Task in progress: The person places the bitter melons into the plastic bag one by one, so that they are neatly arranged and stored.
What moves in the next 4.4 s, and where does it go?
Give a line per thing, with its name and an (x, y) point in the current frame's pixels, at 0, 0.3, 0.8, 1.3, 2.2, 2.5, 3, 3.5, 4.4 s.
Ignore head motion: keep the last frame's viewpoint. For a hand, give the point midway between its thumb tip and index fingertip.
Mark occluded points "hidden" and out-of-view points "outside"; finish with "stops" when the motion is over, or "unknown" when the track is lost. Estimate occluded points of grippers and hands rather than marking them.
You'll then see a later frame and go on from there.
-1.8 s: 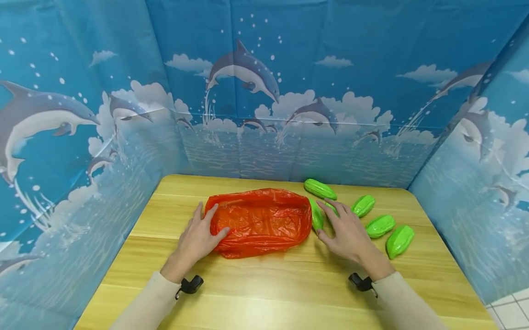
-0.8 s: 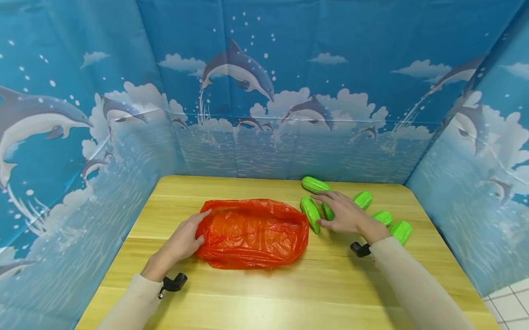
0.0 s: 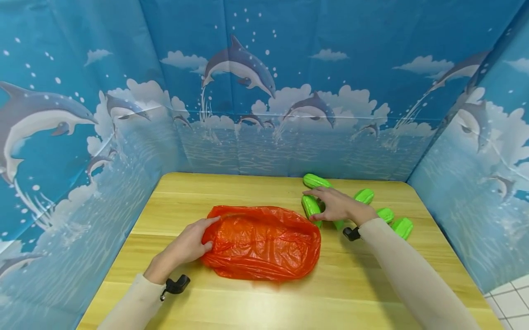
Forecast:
green bitter melon: (312, 210) (312, 210) (313, 208) (313, 203) (307, 197) (302, 199) (291, 201) (277, 214) (254, 226)
right hand: (314, 205) (314, 204) (315, 201) (317, 198) (310, 193) (305, 195) (294, 196) (279, 207) (255, 220)

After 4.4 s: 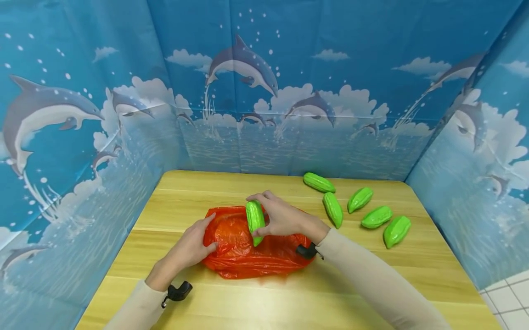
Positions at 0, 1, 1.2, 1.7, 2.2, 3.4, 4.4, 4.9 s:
green bitter melon: (255, 222) (236, 232) (232, 235) (225, 232) stops
right hand: (257, 217) (239, 226) (237, 226) (245, 227) (255, 217) (293, 187) (320, 178) (319, 176)

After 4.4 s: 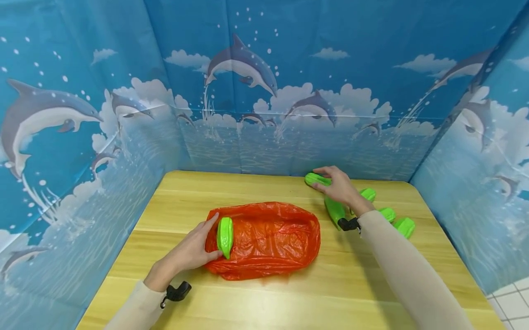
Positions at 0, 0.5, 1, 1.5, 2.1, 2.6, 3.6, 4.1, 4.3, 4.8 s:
red plastic bag: (263, 240) (262, 238) (263, 239) (262, 240) (262, 239) (263, 239) (263, 237) (263, 236) (267, 237) (274, 241)
green bitter melon: (319, 182) (317, 181) (318, 182) (318, 182) (318, 183) (320, 181) (319, 176) (314, 181) (311, 183) (301, 188)
right hand: (321, 179) (320, 177) (323, 178) (323, 179) (325, 180) (326, 179) (325, 176) (321, 180) (318, 182) (307, 187)

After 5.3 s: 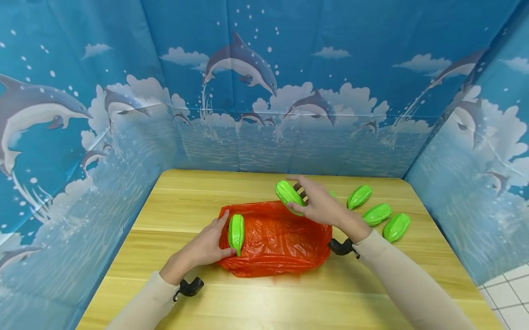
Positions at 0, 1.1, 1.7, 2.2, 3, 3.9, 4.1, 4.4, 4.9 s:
green bitter melon: (290, 197) (278, 215) (270, 226) (262, 227) (255, 230) stops
right hand: (294, 190) (281, 205) (273, 216) (266, 215) (264, 218) (270, 219) (271, 218) (273, 217) (277, 215)

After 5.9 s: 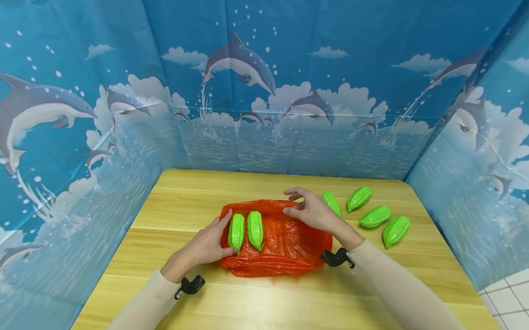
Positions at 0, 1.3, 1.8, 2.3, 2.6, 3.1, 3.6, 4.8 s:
right hand: (291, 202) (326, 188) (332, 193) (331, 196) (331, 197) (333, 197) (334, 196) (333, 188)

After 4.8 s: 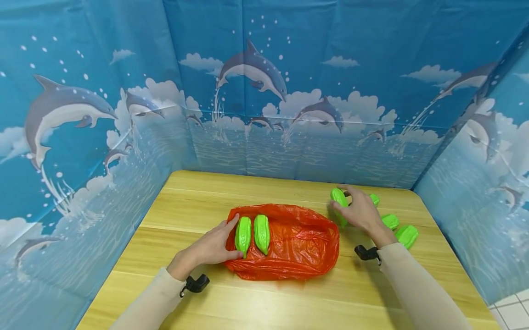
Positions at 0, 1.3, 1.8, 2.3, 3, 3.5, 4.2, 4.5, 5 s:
green bitter melon: (340, 205) (334, 202) (331, 205) (321, 212) (313, 218) (306, 226) (298, 227) (292, 230) (286, 237)
right hand: (341, 193) (335, 190) (331, 193) (323, 199) (314, 205) (308, 212) (300, 214) (294, 217) (286, 224)

